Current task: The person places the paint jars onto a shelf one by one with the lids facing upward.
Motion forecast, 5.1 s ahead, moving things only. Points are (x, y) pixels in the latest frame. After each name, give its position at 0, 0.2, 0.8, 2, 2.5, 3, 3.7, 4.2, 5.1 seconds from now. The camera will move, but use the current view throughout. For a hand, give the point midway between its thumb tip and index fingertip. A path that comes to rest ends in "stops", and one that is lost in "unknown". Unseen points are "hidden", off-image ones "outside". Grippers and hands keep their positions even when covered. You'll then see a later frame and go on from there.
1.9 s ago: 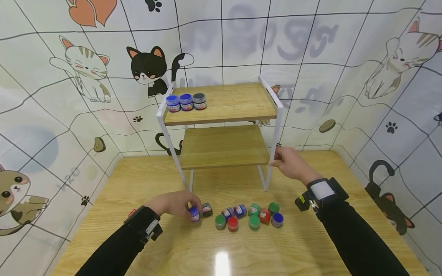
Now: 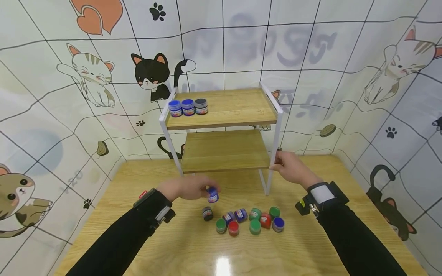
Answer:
blue paint jar: (213, 195) (215, 189) (221, 172) (226, 114) (217, 107) stops
left hand: (218, 195) (220, 189) (227, 172) (232, 113) (223, 104) (221, 102) (225, 102) (228, 117) (228, 163)

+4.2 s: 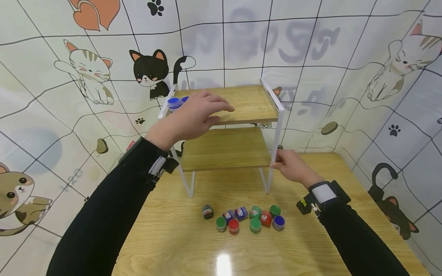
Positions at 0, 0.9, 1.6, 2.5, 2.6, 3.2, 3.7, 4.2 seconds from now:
black paint jar: (208, 212) (208, 212) (208, 212) (209, 211) (209, 211) (215, 208) (215, 204) (215, 204)
left hand: (229, 115) (228, 161) (219, 192) (215, 209) (215, 209) (218, 210) (219, 206) (219, 204)

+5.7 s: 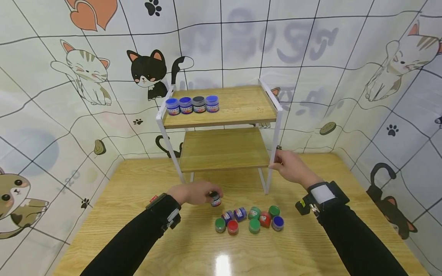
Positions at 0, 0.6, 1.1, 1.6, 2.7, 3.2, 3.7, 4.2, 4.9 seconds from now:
black paint jar: (215, 199) (218, 195) (222, 191) (226, 181) (237, 137) (233, 116) (226, 105) stops
left hand: (221, 200) (225, 196) (229, 192) (233, 182) (246, 137) (239, 116) (234, 103) (233, 103) (236, 101)

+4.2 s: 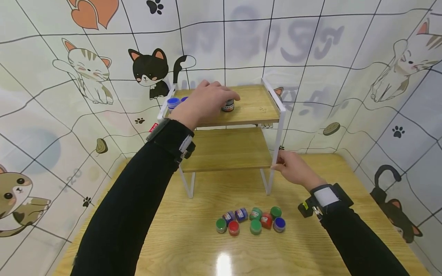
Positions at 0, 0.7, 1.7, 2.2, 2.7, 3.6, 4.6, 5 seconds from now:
left hand: (235, 103) (239, 101) (223, 155) (209, 185) (218, 213) (225, 230) (224, 219) (225, 217)

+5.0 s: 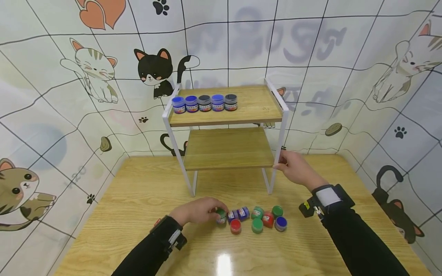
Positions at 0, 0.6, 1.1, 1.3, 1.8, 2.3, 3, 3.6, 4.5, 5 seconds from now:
green paint jar: (221, 215) (223, 209) (226, 201) (227, 197) (234, 185) (245, 167) (249, 140) (247, 109) (245, 102) (245, 102)
left hand: (227, 216) (229, 209) (233, 200) (235, 197) (242, 185) (253, 166) (257, 138) (255, 106) (252, 99) (254, 99)

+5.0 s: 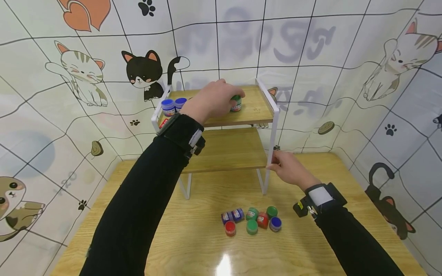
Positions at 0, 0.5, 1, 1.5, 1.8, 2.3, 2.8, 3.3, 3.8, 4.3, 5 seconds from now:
left hand: (244, 100) (249, 107) (248, 160) (225, 196) (202, 200) (180, 185) (180, 175) (180, 170) (182, 169) stops
right hand: (270, 165) (270, 165) (270, 165) (273, 170) (275, 187) (261, 202) (237, 208) (229, 213) (230, 219) (229, 217) (231, 211)

